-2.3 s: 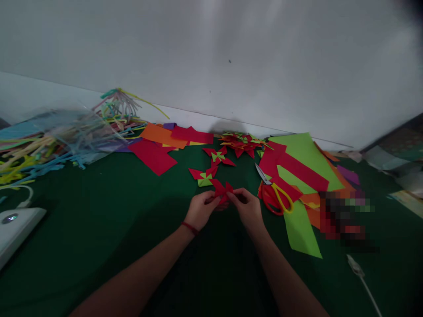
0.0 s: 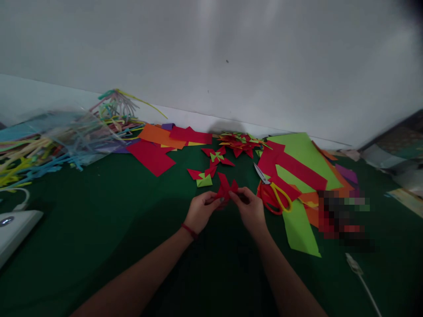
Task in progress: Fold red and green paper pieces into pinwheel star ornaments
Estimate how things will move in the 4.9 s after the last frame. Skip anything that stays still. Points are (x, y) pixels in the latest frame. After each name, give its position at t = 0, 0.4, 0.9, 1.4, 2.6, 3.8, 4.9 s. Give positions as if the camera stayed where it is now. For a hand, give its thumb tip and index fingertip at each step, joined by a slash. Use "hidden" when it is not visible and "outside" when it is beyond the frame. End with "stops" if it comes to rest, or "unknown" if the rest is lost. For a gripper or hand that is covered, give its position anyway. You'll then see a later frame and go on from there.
red folded paper piece: (225, 189) (227, 188) (221, 191) (225, 189) (225, 188) (224, 201) (225, 198)
right hand: (232, 192)/(232, 194) (233, 191)/(234, 193) (229, 195)/(228, 196) (231, 193)/(232, 196) (232, 193)/(234, 200) (235, 202)/(225, 202) (226, 206)/(227, 204)

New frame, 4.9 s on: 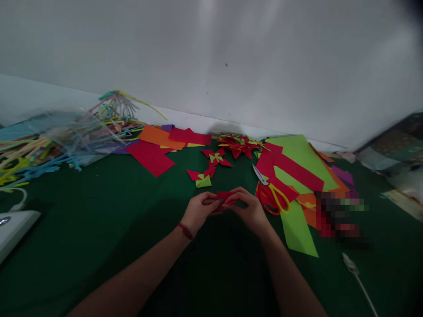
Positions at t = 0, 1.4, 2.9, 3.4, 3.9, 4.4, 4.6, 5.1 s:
red folded paper piece: (225, 198) (229, 193) (223, 194) (223, 197) (226, 206) (230, 210) (243, 191) (243, 190)
left hand: (225, 201)/(220, 200) (223, 201)/(225, 202) (223, 200)/(221, 205) (226, 202)/(225, 206) (224, 207)/(224, 216) (220, 195)/(223, 204) (207, 177)/(208, 171) (201, 184)/(202, 176)
right hand: (226, 206)/(227, 204) (228, 196)/(228, 193) (225, 194)/(224, 197) (226, 195)/(227, 201) (231, 207)/(232, 211) (233, 213)/(232, 212) (243, 192)/(243, 192) (245, 188)/(245, 189)

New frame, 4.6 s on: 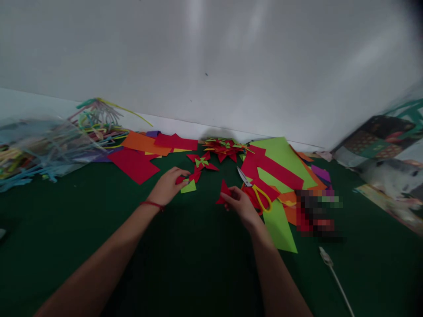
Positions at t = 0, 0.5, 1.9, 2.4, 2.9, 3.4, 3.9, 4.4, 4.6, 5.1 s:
red folded paper piece: (225, 194) (226, 193) (228, 185) (231, 186) (230, 185) (226, 189) (224, 190) (226, 193) (226, 194) (219, 192)
partial red and green paper star: (188, 181) (188, 183) (200, 196) (201, 199) (202, 195) (204, 197) (204, 197) (204, 199) (204, 198) (202, 196)
left hand: (190, 182)/(192, 176) (186, 189)/(187, 181) (199, 195)/(200, 200) (194, 196)/(200, 198) (200, 196)/(200, 199) (202, 200)/(204, 201) (202, 200)/(204, 199) (203, 203)/(203, 203) (202, 202)/(203, 203) (200, 197)/(201, 197)
right hand: (224, 195)/(225, 194) (227, 191)/(228, 192) (225, 186)/(226, 182) (227, 186)/(229, 185) (227, 185)/(229, 183) (220, 191)/(225, 183) (217, 193)/(222, 185) (219, 195)/(222, 189) (218, 196)/(222, 192) (213, 194)/(218, 196)

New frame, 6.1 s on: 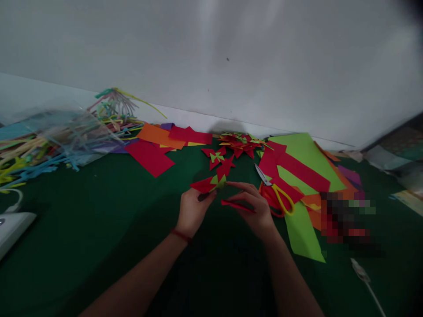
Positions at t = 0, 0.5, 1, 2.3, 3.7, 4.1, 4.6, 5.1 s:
red folded paper piece: (237, 206) (229, 208) (229, 207) (226, 209) (238, 194) (240, 189) (237, 184) (235, 185)
left hand: (216, 191)/(217, 186) (216, 193)/(220, 192) (215, 195)/(222, 189) (215, 198)/(224, 188) (221, 191)/(227, 188) (221, 190)/(226, 185) (220, 189)/(224, 185) (218, 189)/(219, 187)
right hand: (233, 204)/(229, 201) (228, 206)/(223, 203) (224, 206)/(223, 205) (219, 212)/(219, 210) (230, 196)/(234, 197) (234, 193)/(235, 186) (236, 193)/(239, 188) (233, 194)/(232, 195)

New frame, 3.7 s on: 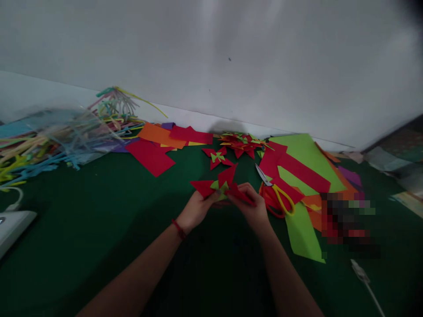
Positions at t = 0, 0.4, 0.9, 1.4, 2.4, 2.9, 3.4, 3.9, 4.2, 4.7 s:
red folded paper piece: (239, 194) (241, 189) (237, 184) (236, 186) (233, 187) (239, 179) (223, 188) (226, 203) (225, 203) (225, 195)
partial red and green paper star: (219, 186) (218, 185) (218, 185) (218, 186) (216, 184) (220, 177) (207, 185) (214, 191) (213, 193) (209, 189)
left hand: (222, 191)/(227, 188) (222, 190)/(227, 185) (220, 189)/(225, 185) (219, 189)/(220, 187) (218, 188)/(218, 185) (217, 189)/(222, 182) (213, 186)/(215, 181) (219, 196)/(220, 191) (218, 195)/(218, 191) (215, 190)/(216, 187)
right hand: (231, 197)/(235, 197) (235, 193)/(235, 186) (236, 193)/(240, 188) (234, 195)/(233, 195) (230, 195)/(230, 197) (241, 195)/(239, 191) (232, 201)/(223, 199) (225, 207)/(225, 200) (225, 205)/(224, 204) (229, 195)/(226, 193)

